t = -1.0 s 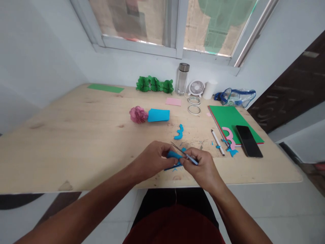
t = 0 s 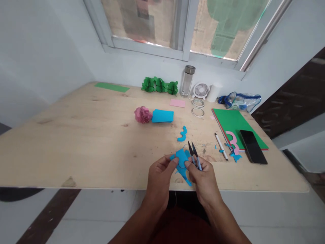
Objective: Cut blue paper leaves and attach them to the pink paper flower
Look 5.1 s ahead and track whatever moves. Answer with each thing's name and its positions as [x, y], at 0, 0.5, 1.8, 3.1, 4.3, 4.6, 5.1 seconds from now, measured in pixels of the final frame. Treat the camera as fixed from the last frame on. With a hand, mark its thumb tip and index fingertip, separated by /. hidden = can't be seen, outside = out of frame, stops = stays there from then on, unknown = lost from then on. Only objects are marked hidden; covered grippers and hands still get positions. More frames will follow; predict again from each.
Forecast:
thread snips with black blades: [195, 156] [194, 157] [187, 167] [189, 166] stops
blue paper leaf piece: [181, 159] [182, 160] [177, 154] [180, 160] [183, 166] [182, 167] [182, 170]
left hand: [180, 159]/[182, 160] [183, 161]/[182, 163] [178, 154]/[177, 156] [182, 159]/[181, 162] [186, 164]/[186, 168] [185, 166]/[184, 169] [185, 167]/[182, 171]
right hand: [185, 161]/[188, 166] [184, 161]/[188, 166] [192, 167]/[183, 178] [193, 169]/[186, 180] [193, 169]/[188, 184] [193, 170]/[186, 183] [195, 169]/[189, 180]

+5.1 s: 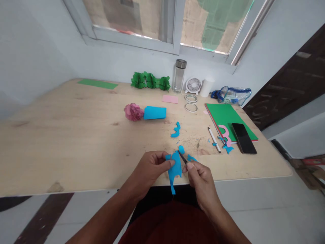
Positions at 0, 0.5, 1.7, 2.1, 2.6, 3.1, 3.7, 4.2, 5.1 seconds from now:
thread snips with black blades: [184, 161] [189, 153] [186, 157] [182, 159] [182, 152] [183, 151] [181, 156] stops
blue paper leaf piece: [175, 165] [173, 152] [174, 157] [173, 162] [173, 158] [173, 159] [173, 153] [173, 156] [173, 156]
long jagged blue paper offcut: hidden [179, 167] [203, 152] stops
left hand: [178, 162]/[175, 166] [174, 152]/[173, 153] [176, 160]/[174, 161] [176, 162]/[176, 162] [173, 158]/[173, 161] [174, 159]/[172, 162] [174, 155]/[172, 156] [174, 157]/[171, 159] [174, 158]/[171, 159]
right hand: [189, 163]/[183, 174] [182, 158]/[183, 165] [177, 162]/[177, 163] [177, 165]/[182, 170] [177, 158]/[179, 161] [177, 156]/[181, 160] [185, 159]/[184, 174] [184, 159]/[181, 173] [185, 159]/[180, 172]

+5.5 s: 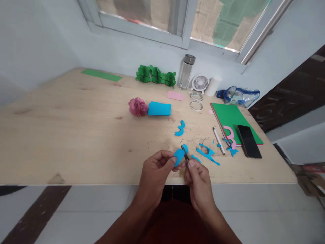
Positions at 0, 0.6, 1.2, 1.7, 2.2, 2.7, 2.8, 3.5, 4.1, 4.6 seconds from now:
thread snips with black blades: [186, 157] [187, 158] [188, 157] [190, 162] [190, 163] [191, 163] [191, 161] [191, 157] [186, 159] [185, 163]
blue paper leaf piece: [179, 157] [179, 157] [180, 159] [182, 165] [182, 167] [182, 167] [183, 167] [182, 160] [177, 161] [178, 166]
left hand: [180, 158]/[177, 160] [180, 158]/[177, 160] [181, 161]/[178, 163] [183, 166]/[180, 169] [183, 167]/[180, 169] [184, 168]/[182, 170] [185, 167]/[181, 169] [184, 161]/[182, 164] [181, 160]/[178, 163] [180, 168]/[179, 169]
right hand: [190, 161]/[185, 175] [189, 161]/[185, 174] [192, 161]/[185, 170] [194, 164]/[189, 173] [194, 166]/[191, 175] [194, 166]/[193, 176] [195, 164]/[193, 173] [184, 162]/[187, 169] [181, 165]/[185, 170] [185, 170]/[186, 172]

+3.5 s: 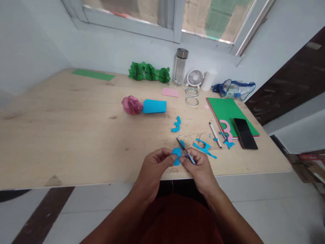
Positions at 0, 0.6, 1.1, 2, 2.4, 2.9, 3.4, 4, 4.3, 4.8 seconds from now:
thread snips with black blades: [186, 152] [182, 154] [180, 158] [181, 155] [180, 154] [180, 153] [180, 151] [180, 154] [179, 154] [179, 158]
blue paper leaf piece: [177, 155] [172, 156] [174, 162] [171, 148] [171, 148] [172, 147] [171, 148] [169, 150] [169, 151] [167, 153]
left hand: [179, 156]/[177, 159] [176, 155]/[173, 159] [175, 163]/[174, 164] [172, 150]/[170, 152] [172, 150]/[170, 151] [173, 150]/[172, 151] [173, 149]/[171, 151] [171, 151]/[168, 153] [171, 151]/[168, 153] [169, 154]/[166, 156]
right hand: [179, 157]/[183, 164] [176, 160]/[181, 165] [181, 165]/[182, 167] [185, 154]/[178, 162] [184, 154]/[178, 165] [184, 153]/[180, 167] [184, 153]/[178, 163] [183, 157]/[178, 169] [183, 157]/[177, 169] [183, 161]/[178, 172]

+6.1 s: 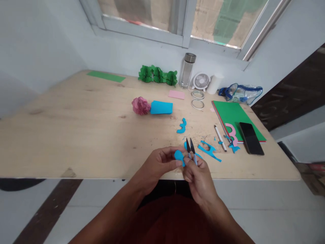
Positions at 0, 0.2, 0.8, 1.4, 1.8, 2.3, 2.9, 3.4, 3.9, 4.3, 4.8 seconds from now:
thread snips with black blades: [191, 151] [193, 152] [192, 155] [193, 153] [194, 152] [187, 159] [187, 160] [189, 155] [191, 154] [185, 154] [186, 160]
left hand: [184, 164]/[186, 154] [181, 158]/[179, 155] [183, 163]/[180, 167] [185, 163]/[182, 167] [183, 159]/[181, 164] [180, 161]/[177, 164] [180, 162]/[177, 165] [177, 164]/[174, 168] [183, 162]/[179, 163] [180, 159]/[177, 161] [183, 160]/[179, 162]
right hand: [185, 157]/[189, 164] [185, 156]/[188, 164] [184, 158]/[186, 162] [185, 157]/[187, 161] [185, 155]/[186, 161] [190, 160]/[185, 169] [189, 161]/[185, 172] [191, 158]/[186, 168] [183, 159]/[185, 165] [187, 159]/[183, 166] [190, 161]/[183, 172]

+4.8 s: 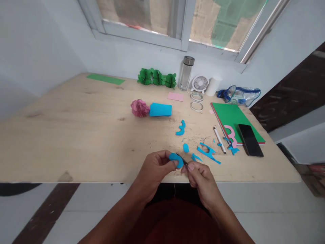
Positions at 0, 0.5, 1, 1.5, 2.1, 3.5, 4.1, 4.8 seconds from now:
thread snips with black blades: [185, 163] [185, 163] [188, 159] [190, 158] [184, 162] stops
right hand: [189, 164]/[182, 175] [189, 163]/[182, 176] [183, 164]/[183, 168] [181, 160]/[182, 167] [187, 163]/[181, 174] stops

